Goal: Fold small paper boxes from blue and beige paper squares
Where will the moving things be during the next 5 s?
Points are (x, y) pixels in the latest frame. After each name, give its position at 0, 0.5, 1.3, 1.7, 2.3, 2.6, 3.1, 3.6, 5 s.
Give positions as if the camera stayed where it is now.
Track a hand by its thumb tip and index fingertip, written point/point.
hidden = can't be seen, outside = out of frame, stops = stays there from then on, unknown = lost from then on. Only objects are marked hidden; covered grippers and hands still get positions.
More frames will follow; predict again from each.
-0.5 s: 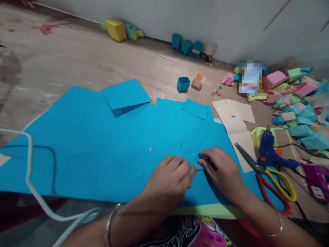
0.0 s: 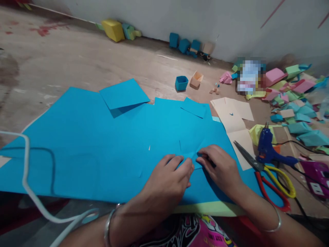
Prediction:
folded blue paper square: (194, 152) (194, 152) (199, 151) (199, 152) (198, 153) (201, 153) (202, 159) (199, 165) (196, 160)
left hand: (190, 179)/(193, 168) (192, 179)/(194, 167) (187, 178)/(194, 167) (196, 189)/(200, 167) (187, 187)/(190, 172) (190, 184)/(195, 167) (187, 172)/(187, 168) (192, 184)/(188, 180) (192, 186)/(198, 176)
right hand: (199, 158)/(199, 157) (199, 158)/(199, 156) (224, 178)/(216, 168) (212, 177)/(204, 166) (212, 177)/(204, 167) (210, 182)/(201, 171) (221, 181)/(212, 175) (211, 182)/(209, 184) (200, 166)/(205, 168)

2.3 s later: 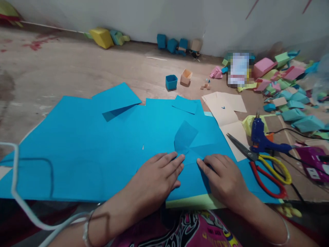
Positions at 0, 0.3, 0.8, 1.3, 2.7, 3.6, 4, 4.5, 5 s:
folded blue paper square: (191, 149) (194, 148) (195, 154) (192, 160) (190, 156) (192, 157) stops
left hand: (181, 183)/(185, 168) (185, 179)/(189, 162) (181, 168)/(181, 164) (185, 179)/(183, 175) (186, 181)/(192, 171) (187, 185)/(192, 171) (193, 193)/(200, 170) (186, 194)/(191, 176) (187, 191)/(185, 179)
right hand: (206, 171)/(198, 161) (204, 176)/(194, 166) (214, 173)/(204, 169) (204, 175)/(203, 177) (194, 161)/(199, 163) (213, 168)/(209, 164) (208, 171)/(201, 166) (212, 177)/(197, 170) (224, 167)/(212, 159)

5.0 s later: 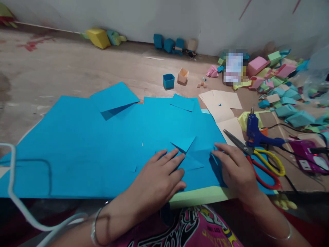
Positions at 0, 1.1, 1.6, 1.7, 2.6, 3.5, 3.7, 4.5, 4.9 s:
left hand: (186, 185)/(184, 174) (186, 181)/(180, 176) (187, 170)/(181, 170) (187, 168)/(182, 169) (186, 167)/(182, 167) (178, 179)/(187, 170) (178, 178)/(187, 170) (178, 188)/(184, 174) (173, 179)/(178, 170)
right hand: (221, 161)/(209, 154) (198, 171)/(198, 171) (196, 169)/(198, 158) (196, 168)/(195, 160) (200, 169)/(190, 165) stops

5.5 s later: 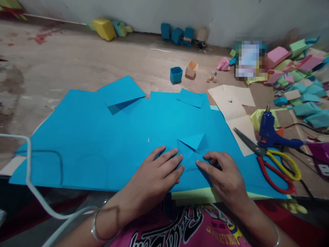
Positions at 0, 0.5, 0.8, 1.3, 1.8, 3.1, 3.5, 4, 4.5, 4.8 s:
left hand: (180, 178)/(184, 170) (187, 183)/(193, 166) (187, 181)/(193, 165) (187, 178)/(193, 165) (187, 178)/(193, 165) (189, 179)/(195, 167) (192, 180)/(188, 165) (202, 189)/(186, 169) (190, 166)/(187, 167) (188, 162)/(182, 165)
right hand: (206, 166)/(197, 162) (204, 168)/(196, 162) (212, 170)/(198, 162) (225, 175)/(210, 165) (222, 177)/(213, 165) (212, 173)/(204, 158) (204, 176)/(198, 165) (203, 173)/(198, 166) (201, 170)/(199, 168) (204, 168)/(202, 166)

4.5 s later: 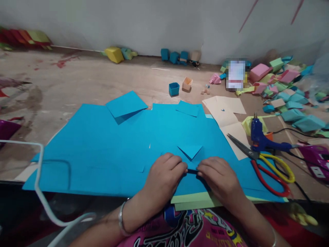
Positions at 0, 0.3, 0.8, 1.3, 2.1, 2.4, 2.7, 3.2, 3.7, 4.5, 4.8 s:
folded blue paper square: (191, 161) (192, 162) (192, 161) (191, 161) (190, 160) (190, 159) (191, 162) (190, 166) (192, 170) (205, 110) (177, 119)
left hand: (188, 170)/(185, 172) (186, 165)/(181, 170) (185, 164)/(180, 168) (185, 163)/(180, 168) (182, 164)/(181, 151) (181, 164)/(182, 153) (182, 162)/(181, 160) (182, 162)/(180, 167) (180, 181)/(184, 177) (189, 116)/(189, 114) (188, 122)/(189, 118)
right hand: (199, 174)/(197, 172) (201, 171)/(200, 170) (201, 166)/(200, 168) (198, 164)/(200, 167) (198, 162)/(199, 156) (199, 160)/(196, 146) (200, 160)/(200, 162) (202, 163)/(197, 163) (201, 168)/(198, 168) (218, 130)/(214, 123) (185, 139)/(180, 133)

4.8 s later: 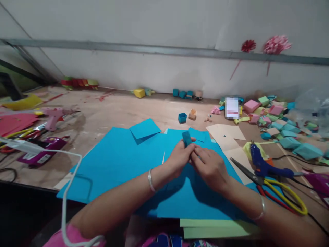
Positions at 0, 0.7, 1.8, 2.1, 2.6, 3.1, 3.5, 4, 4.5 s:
folded blue paper square: (188, 141) (195, 157) (205, 166) (203, 164) (207, 165) (206, 161) (205, 161) (204, 163) (207, 165)
left hand: (196, 144)/(196, 141) (196, 163)/(199, 163) (206, 170)/(204, 176) (204, 168)/(202, 176) (206, 169)/(205, 179) (203, 165)/(206, 167) (202, 165)/(205, 167) (201, 166)/(203, 168) (206, 170)/(204, 177)
right hand: (194, 157)/(190, 152) (208, 159)/(201, 155) (207, 167)/(213, 171) (209, 168)/(210, 168) (209, 169)/(217, 172) (206, 169)/(212, 157) (211, 166)/(214, 164) (209, 167)/(209, 168) (212, 170)/(213, 175)

